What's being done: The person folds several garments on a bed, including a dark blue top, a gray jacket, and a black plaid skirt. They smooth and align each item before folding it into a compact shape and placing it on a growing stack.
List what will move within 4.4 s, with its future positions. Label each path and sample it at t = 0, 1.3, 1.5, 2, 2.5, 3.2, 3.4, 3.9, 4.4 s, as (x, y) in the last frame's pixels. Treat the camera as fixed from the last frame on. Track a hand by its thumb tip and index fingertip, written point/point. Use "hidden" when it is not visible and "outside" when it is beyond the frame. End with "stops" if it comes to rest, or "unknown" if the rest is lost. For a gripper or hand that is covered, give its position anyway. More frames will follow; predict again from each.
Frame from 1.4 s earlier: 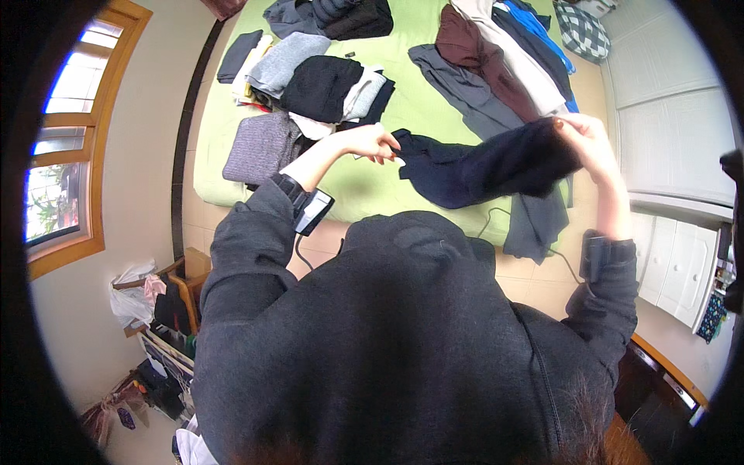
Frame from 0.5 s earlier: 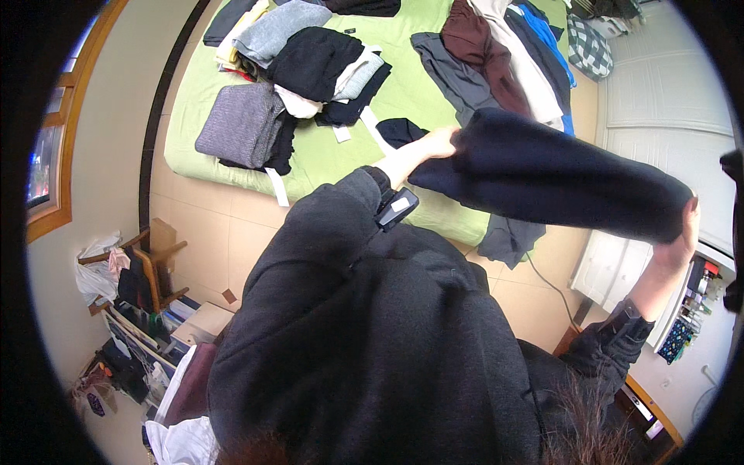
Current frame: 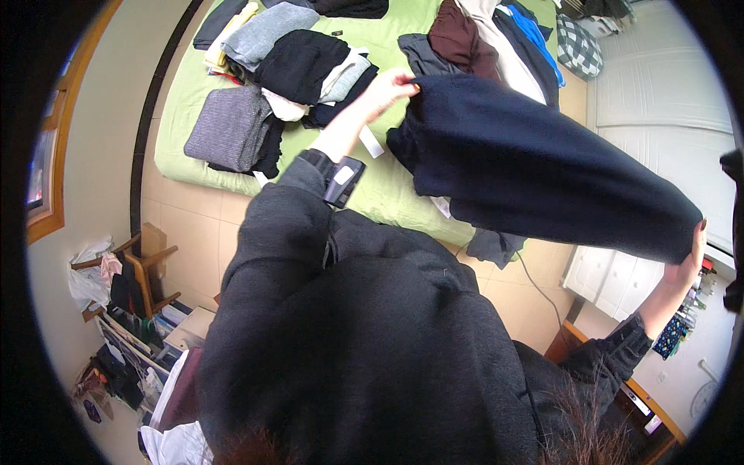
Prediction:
dark navy top: (529, 165) (458, 161) (456, 170) (400, 170) (412, 149) (465, 146) (457, 148) (434, 166) (421, 138)
left hand: (419, 92)/(420, 85) (483, 107)/(507, 110) (440, 154)/(441, 151) (405, 153)/(415, 147) (441, 142)/(453, 132) (373, 40)/(383, 33) (417, 52)/(418, 46) (435, 135)/(437, 136) (405, 156)/(411, 156)
right hand: (700, 227)/(694, 211) (506, 131)/(498, 132) (471, 137)/(473, 144) (412, 204)/(431, 205) (445, 142)/(434, 145) (527, 159)/(527, 167) (509, 138)/(517, 142) (454, 125)/(455, 129) (404, 153)/(399, 155)

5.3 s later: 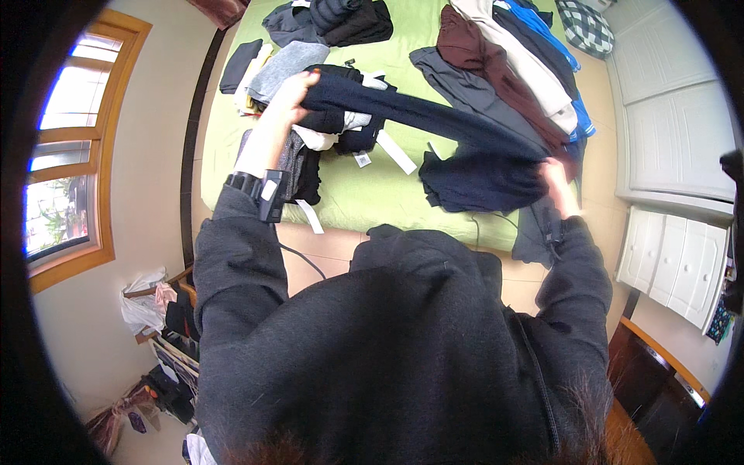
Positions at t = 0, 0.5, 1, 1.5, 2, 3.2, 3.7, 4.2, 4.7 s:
dark navy top: (477, 157) (463, 167) (434, 147) (467, 125) (477, 132) (458, 112) (458, 131) (472, 132) (481, 148)
left hand: (324, 74)/(332, 73) (462, 144)/(466, 117) (317, 68)/(323, 69) (318, 90)/(319, 75) (359, 95)/(353, 93) (336, 38)/(343, 33) (476, 115)/(488, 66) (438, 77)/(438, 57) (480, 55)/(494, 14)
right hand: (538, 161)/(533, 159) (483, 131)/(486, 135) (548, 174)/(547, 157) (618, 135)/(613, 118) (611, 131)/(607, 117) (588, 80)/(582, 77) (469, 58)/(481, 49) (498, 65)/(496, 48) (501, 83)/(494, 68)

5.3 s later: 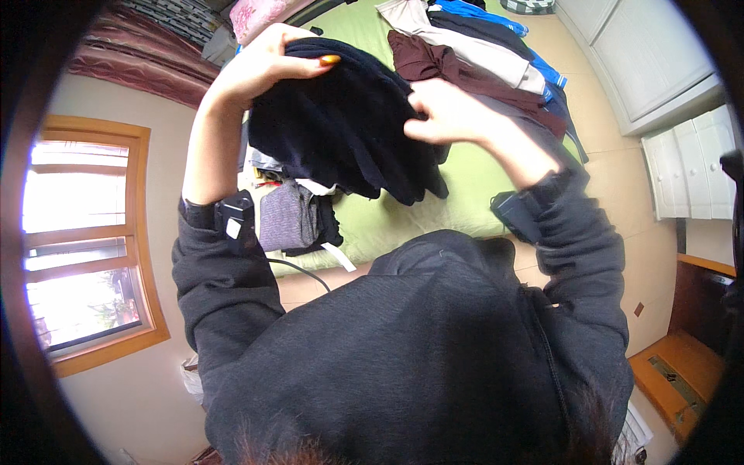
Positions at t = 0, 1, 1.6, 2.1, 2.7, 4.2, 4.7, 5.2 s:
dark navy top: (343, 122) (295, 112) (391, 41) (423, 151) (389, 74) (420, 175) (423, 175) (425, 170)
left hand: (323, 73)/(328, 65) (170, 49)/(184, 40) (262, 31)/(267, 12) (329, 183)/(342, 168) (287, 71)/(297, 63) (395, 243)/(402, 238) (412, 224)/(389, 216) (411, 173)/(404, 181)
right hand: (410, 127)/(412, 112) (452, 138)/(447, 130) (567, 40)/(569, 36) (573, 154)/(576, 148) (587, 67)/(590, 62) (430, 237)/(422, 228) (437, 229)/(450, 202) (442, 232)/(449, 210)

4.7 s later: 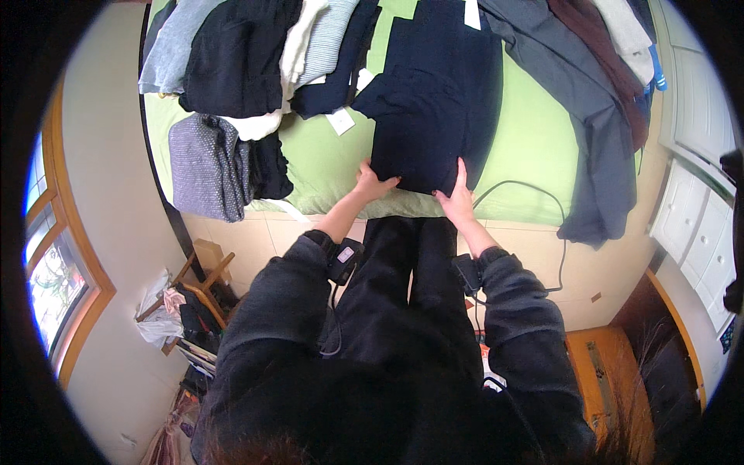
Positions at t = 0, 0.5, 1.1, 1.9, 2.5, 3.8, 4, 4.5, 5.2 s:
dark navy top: (432, 105) (441, 101) (438, 106) (431, 106) (440, 113) (255, 61) (242, 66) (203, 68) (203, 68)
left hand: (398, 177)/(363, 153) (415, 102)/(399, 104) (402, 148)/(378, 139) (406, 104)/(403, 102) (421, 116)/(372, 111) (237, 62)/(235, 34) (242, 47)/(239, 15) outside outside
right hand: (433, 192)/(464, 159) (442, 202)/(459, 173) (441, 199)/(455, 190) (449, 132)/(479, 101) (456, 130)/(457, 130) (301, 85)/(318, 66) (414, 96)/(429, 80) (483, 43)/(488, 43) (487, 25)/(485, 32)

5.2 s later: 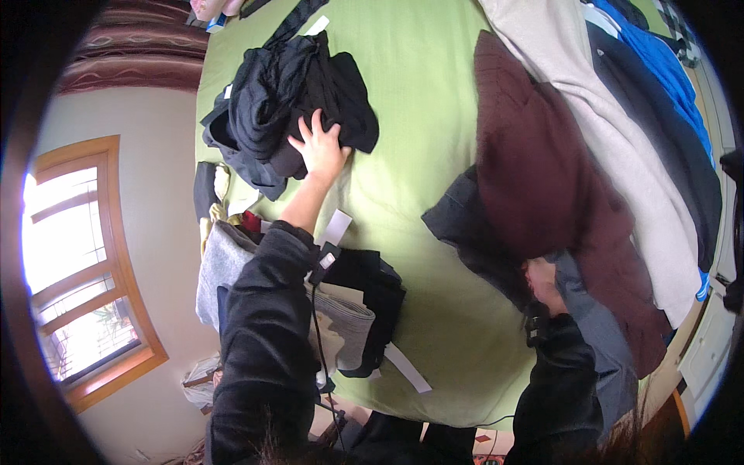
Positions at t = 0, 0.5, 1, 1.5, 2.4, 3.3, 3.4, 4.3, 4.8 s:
gray trousers with white tags: (242, 153) (242, 153) (242, 153) (255, 134) (374, 175) (429, 446) outside (477, 324) (477, 326)
black plaid skirt: (267, 93) (329, 165) (368, 195) (368, 195) (368, 195) (430, 435) outside (482, 446) (482, 446)
black garment: (343, 105) (433, 224) (469, 286) (469, 286) (469, 286) (484, 426) outside outside outside
left hand: (346, 156)/(338, 130) (384, 316)/(387, 280) (332, 154)/(327, 145) (307, 182)/(304, 179) (410, 267)/(403, 185) outside outside (434, 349)/(423, 331) (420, 339)/(426, 329)
right hand: (527, 258)/(523, 268) (527, 246)/(525, 263) (537, 252)/(534, 268) (537, 255)/(534, 270) (535, 247)/(533, 259) (514, 427)/(511, 408) (512, 461)/(513, 444) outside unknown

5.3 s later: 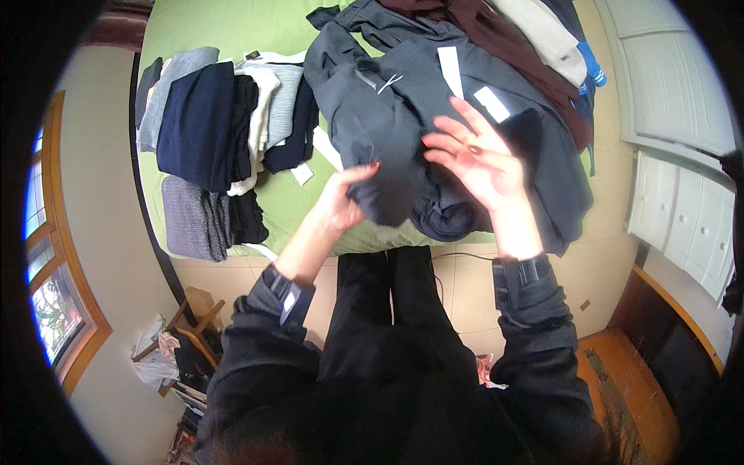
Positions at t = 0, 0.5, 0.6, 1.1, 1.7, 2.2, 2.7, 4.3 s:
gray trousers with white tags: (378, 134) (329, 209) (330, 199) (362, 169) (273, 306) (267, 386) hidden hidden
left hand: (360, 158)/(384, 154) (247, 234)/(288, 186) (247, 215)/(285, 173) (347, 227)/(334, 179) (180, 386)/(169, 354) unknown
right hand: (474, 159)/(449, 100) (382, 139)/(381, 133) (382, 141)/(377, 145) (334, 226)/(333, 220) (376, 246)/(322, 218) (718, 150)/(681, 80) unknown

